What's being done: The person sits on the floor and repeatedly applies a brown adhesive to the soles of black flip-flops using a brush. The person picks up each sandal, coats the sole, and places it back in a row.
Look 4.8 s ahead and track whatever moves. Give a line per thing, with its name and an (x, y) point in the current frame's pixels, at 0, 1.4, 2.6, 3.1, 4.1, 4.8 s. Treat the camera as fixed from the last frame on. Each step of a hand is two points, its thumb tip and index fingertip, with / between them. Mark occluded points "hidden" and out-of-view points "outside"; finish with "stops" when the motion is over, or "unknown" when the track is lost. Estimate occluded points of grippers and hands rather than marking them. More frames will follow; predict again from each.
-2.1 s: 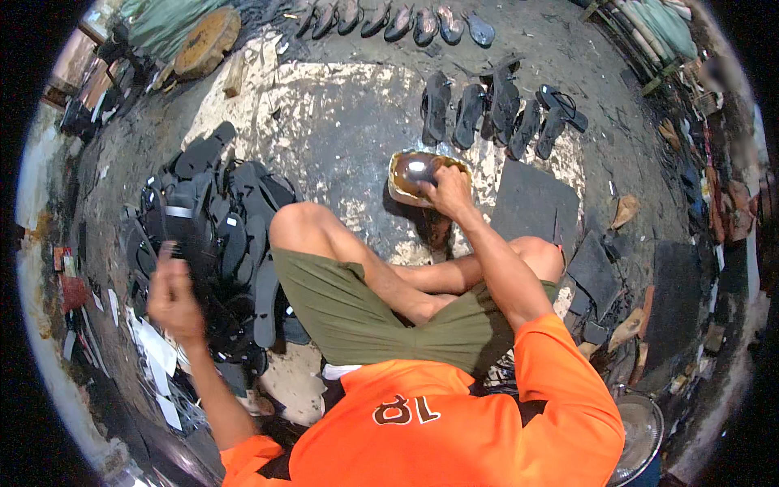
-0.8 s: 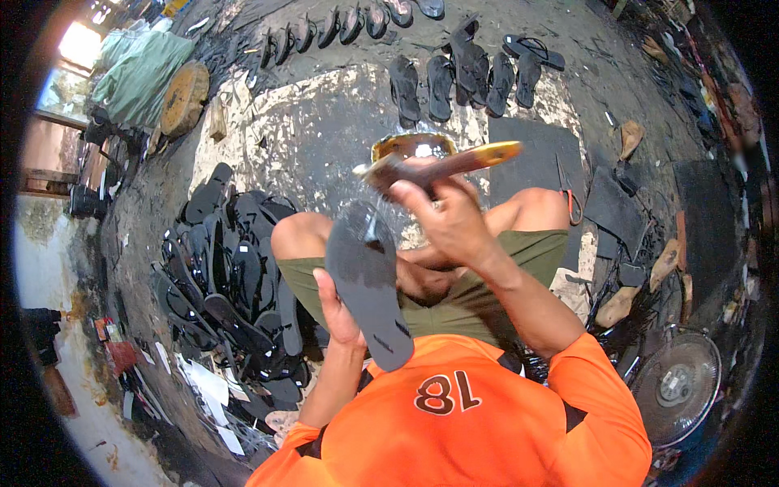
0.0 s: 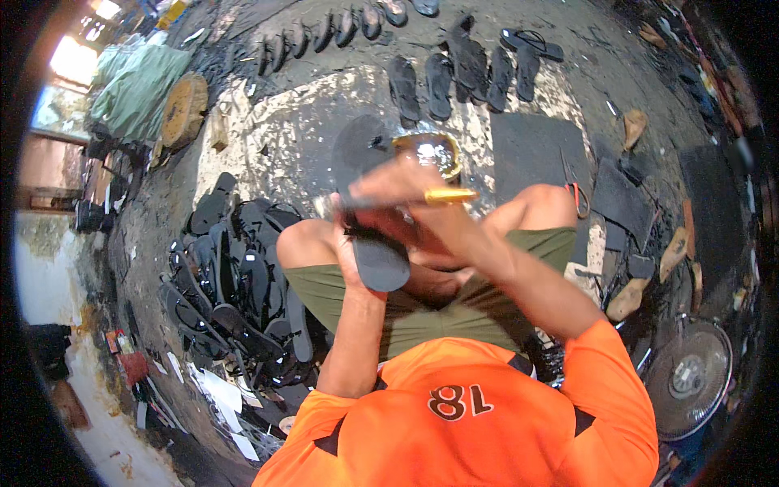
wooden-handled glue brush: (408, 198) (444, 127) (379, 178) (410, 147) (418, 168) (501, 180)
black flip-flop: (370, 201) (372, 84) stops
black flip-flop: hidden (188, 313) (347, 276) (369, 283) (342, 175) (402, 145)
left hand: (324, 195)/(356, 180) (178, 314)/(173, 310) (294, 259)/(323, 216) (314, 272)/(365, 233) (304, 176)/(336, 148) (375, 123)/(408, 122)
right hand: (371, 222)/(361, 197) (428, 149)/(434, 142) (341, 216)/(344, 192) (394, 178)/(398, 163) (383, 198)/(383, 177) (462, 203)/(464, 178)

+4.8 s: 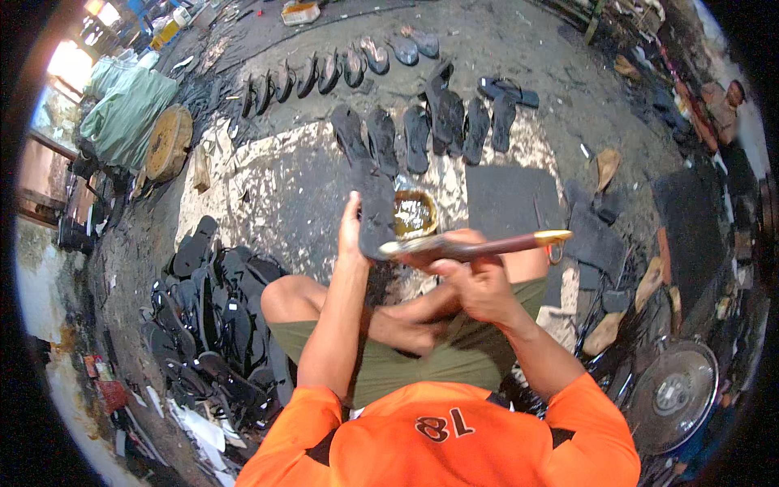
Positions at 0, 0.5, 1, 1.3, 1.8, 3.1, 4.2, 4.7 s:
wooden-handled glue brush: (469, 248) (498, 203) (449, 182) (401, 206) (453, 176) (433, 177) (378, 275) (479, 201)
black flip-flop: (375, 207) (393, 125) stops
black flip-flop: hidden hidden (181, 382) (239, 328) (272, 328) (359, 353) (325, 236) (310, 152)
left hand: (349, 186)/(380, 183) (255, 199)/(267, 200) (194, 391)/(191, 391) (224, 353)/(213, 336) (256, 323)/(254, 295) (323, 353)/(359, 336) (297, 227)/(332, 217) (267, 156)/(281, 159)
right hand: (432, 273)/(433, 249) (477, 209)/(482, 204) (422, 200)/(429, 200) (393, 212)/(396, 199) (417, 196)/(417, 190) (410, 191)/(411, 176) (360, 295)/(347, 276) (451, 215)/(454, 196)

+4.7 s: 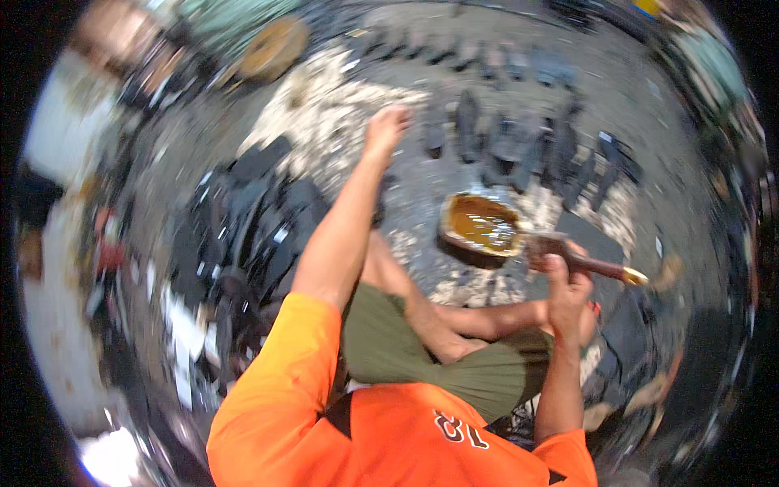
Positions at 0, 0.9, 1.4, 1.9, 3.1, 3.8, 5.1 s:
wooden-handled glue brush: (578, 259) (499, 207) (597, 239) (463, 298) (479, 260) (531, 295) (538, 209)
black flip-flop: hidden (313, 256) (362, 303) (424, 338) (442, 260) (456, 210) (480, 137)
left hand: (392, 104)/(402, 113) (288, 242)/(286, 235) (347, 254)/(355, 229) (363, 268)/(407, 258) (386, 218)/(433, 210) (431, 173)/(463, 186) (222, 266)/(204, 236)
right hand: (550, 259)/(558, 242) (493, 213)/(501, 206) (565, 229)/(563, 219) (426, 310)/(437, 287) (439, 306)/(443, 276) (494, 302)/(502, 278) (517, 222)/(525, 213)

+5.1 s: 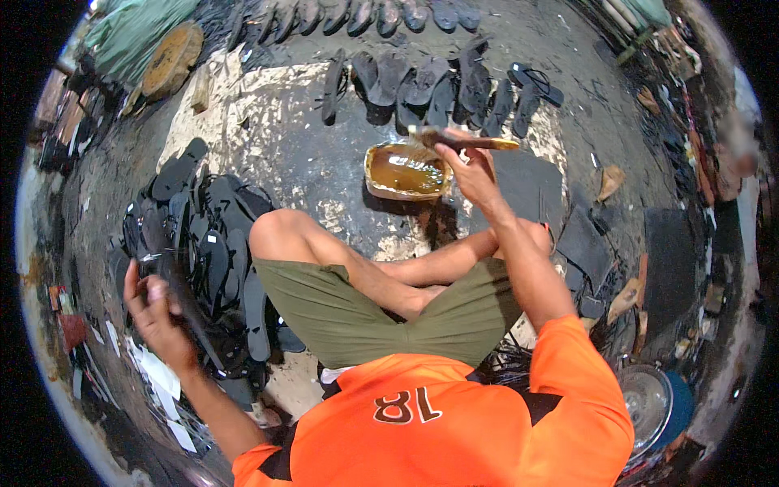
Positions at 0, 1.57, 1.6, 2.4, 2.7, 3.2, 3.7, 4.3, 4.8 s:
wooden-handled glue brush: (456, 141) (511, 158) (520, 161) (410, 176) (389, 195) (394, 222) (407, 190) (419, 169) (531, 154)
black flip-flop: (177, 286) (376, 329) (378, 326) (302, 206) (309, 194) (310, 191) (311, 195) (345, 192) (303, 196)
left hand: (159, 285)/(136, 261) (338, 305)/(378, 283) (347, 314)/(378, 284) (269, 195)/(328, 177) (283, 179)/(335, 163) (281, 173)/(337, 166) (276, 180)/(334, 169) (307, 179)/(347, 168) (278, 172)/(327, 161)
right hand: (439, 159)/(444, 148) (477, 161)/(468, 164) (495, 160)/(484, 168) (363, 205)/(370, 178) (361, 208)/(360, 186) (363, 230)/(354, 217) (372, 217)/(372, 190) (381, 203)/(382, 174) (517, 152)/(501, 145)

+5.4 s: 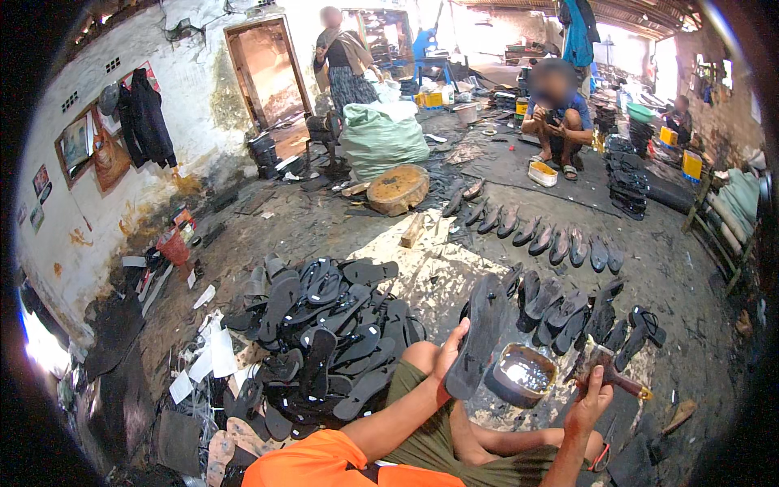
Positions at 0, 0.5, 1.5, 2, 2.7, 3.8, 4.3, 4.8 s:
wooden-handled glue brush: (611, 375) (610, 378) (671, 473) (652, 417) (541, 359) (537, 341) (528, 361) (570, 337)
black flip-flop: (476, 337) (477, 337) (591, 370) (638, 364) stops
black flip-flop: hidden hidden hidden hidden (366, 323) (490, 376) (486, 373) (482, 365)
left hand: (463, 322)/(491, 326) (463, 321)/(492, 326) (590, 351)/(599, 361) (489, 290)/(485, 315) (347, 315)/(358, 316) (450, 358)/(477, 352) (444, 345)/(478, 341) (442, 342)/(473, 335)
right hand: (600, 368)/(592, 376) (601, 370)/(591, 381) (673, 464)/(672, 462) (657, 415)/(651, 412) (531, 365)/(541, 368) (505, 342)/(516, 331) (499, 361)/(512, 348) (547, 336)/(548, 330)

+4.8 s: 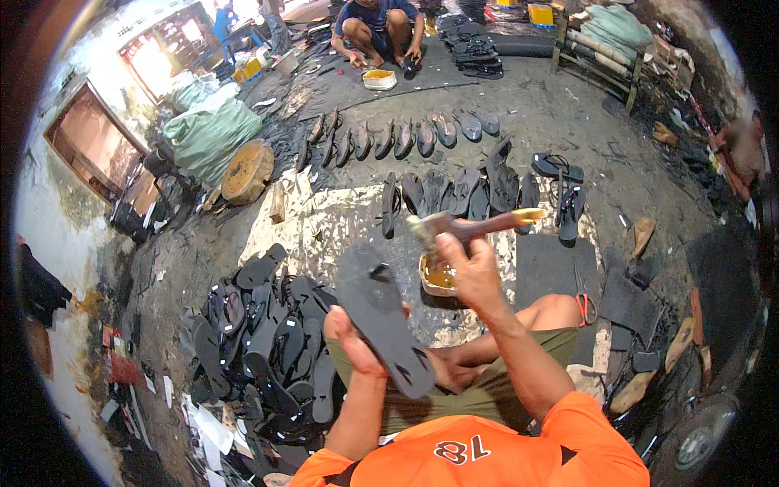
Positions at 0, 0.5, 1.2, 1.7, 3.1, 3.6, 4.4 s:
wooden-handled glue brush: (472, 228) (442, 299) (422, 297) (616, 285) (497, 242) (488, 250) (459, 243)
black flip-flop: (383, 319) (364, 290) (404, 290) (539, 214) stops
black flip-flop: hidden hidden hidden hidden (318, 325) (355, 326) (385, 326)
left hand: (337, 311)/(365, 284) (325, 272)/(355, 255) (358, 266)/(392, 261) (506, 210)/(513, 218) (315, 334)/(304, 312) (325, 304)/(347, 296) (329, 303)/(369, 278)
right hand: (445, 241)/(445, 232) (408, 309)/(414, 285) (406, 319)/(397, 303) (588, 288)/(596, 269) (484, 260)/(488, 249) (461, 257)/(458, 247) (424, 266)/(427, 251)

